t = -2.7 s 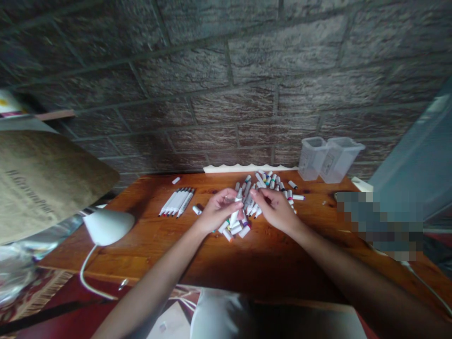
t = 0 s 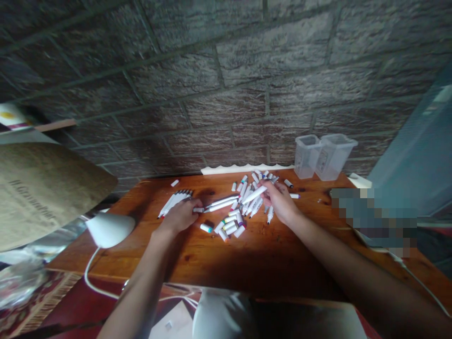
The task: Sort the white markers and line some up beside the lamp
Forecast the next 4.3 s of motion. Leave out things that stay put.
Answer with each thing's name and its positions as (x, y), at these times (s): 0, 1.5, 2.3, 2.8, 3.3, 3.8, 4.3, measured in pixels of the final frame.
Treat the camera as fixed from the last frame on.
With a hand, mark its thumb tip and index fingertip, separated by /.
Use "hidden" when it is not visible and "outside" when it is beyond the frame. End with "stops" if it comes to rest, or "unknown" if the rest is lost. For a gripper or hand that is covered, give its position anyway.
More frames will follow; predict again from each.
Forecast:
white marker: (254, 195) (241, 204) (248, 195) (251, 194) (250, 195) (250, 197) (249, 198)
white marker: (223, 201) (223, 201) (224, 200) (209, 185) (204, 196) (206, 190) (207, 184)
white marker: (221, 206) (221, 206) (221, 202) (204, 190) (199, 194) (201, 199) (202, 200)
left hand: (194, 213)/(201, 211) (220, 197)/(221, 190) (227, 205)/(232, 202) (211, 182)/(213, 181) (211, 191)/(209, 192) (207, 185)/(206, 183) (208, 180)/(207, 174)
right hand: (261, 180)/(258, 187) (243, 198)/(247, 202) (253, 185)/(257, 192) (253, 185)/(259, 193) (252, 187)/(259, 193) (250, 187)/(258, 195) (250, 189)/(256, 196)

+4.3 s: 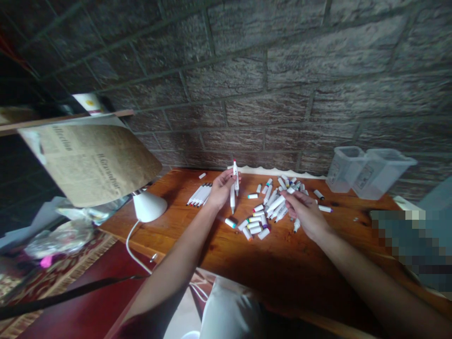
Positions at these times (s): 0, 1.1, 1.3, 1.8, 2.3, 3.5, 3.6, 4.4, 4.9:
white marker: (237, 181) (247, 193) (247, 193) (247, 193) (247, 193) (241, 194) (244, 195) (244, 189) (246, 196)
white marker: (232, 195) (229, 212) (230, 211) (230, 211) hidden hidden (237, 196) (236, 199) (235, 201)
white marker cap with teal end: (230, 223) (230, 223) (230, 223) (228, 237) (256, 203) stops
left hand: (239, 177)/(238, 171) (242, 189)/(243, 186) (243, 197)/(243, 197) (226, 236)/(228, 235) (254, 203)/(249, 210) (239, 200)/(234, 199) (240, 201)/(237, 201) (242, 193)/(245, 192) (234, 203)/(237, 195)

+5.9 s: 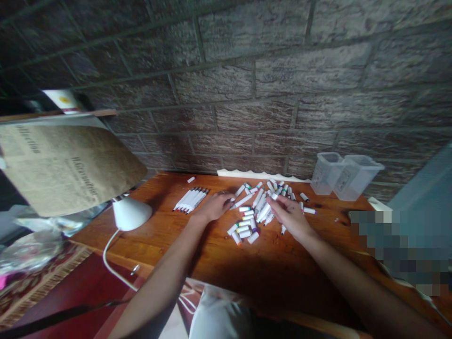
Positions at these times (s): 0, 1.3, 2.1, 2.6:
white marker: (243, 201) (242, 202) (240, 201) (226, 194)
white marker: (227, 202) (217, 193) (213, 197) hidden
left hand: (233, 203)/(238, 200) (215, 197)/(212, 199) (235, 204)/(237, 204) (223, 195)/(226, 191)

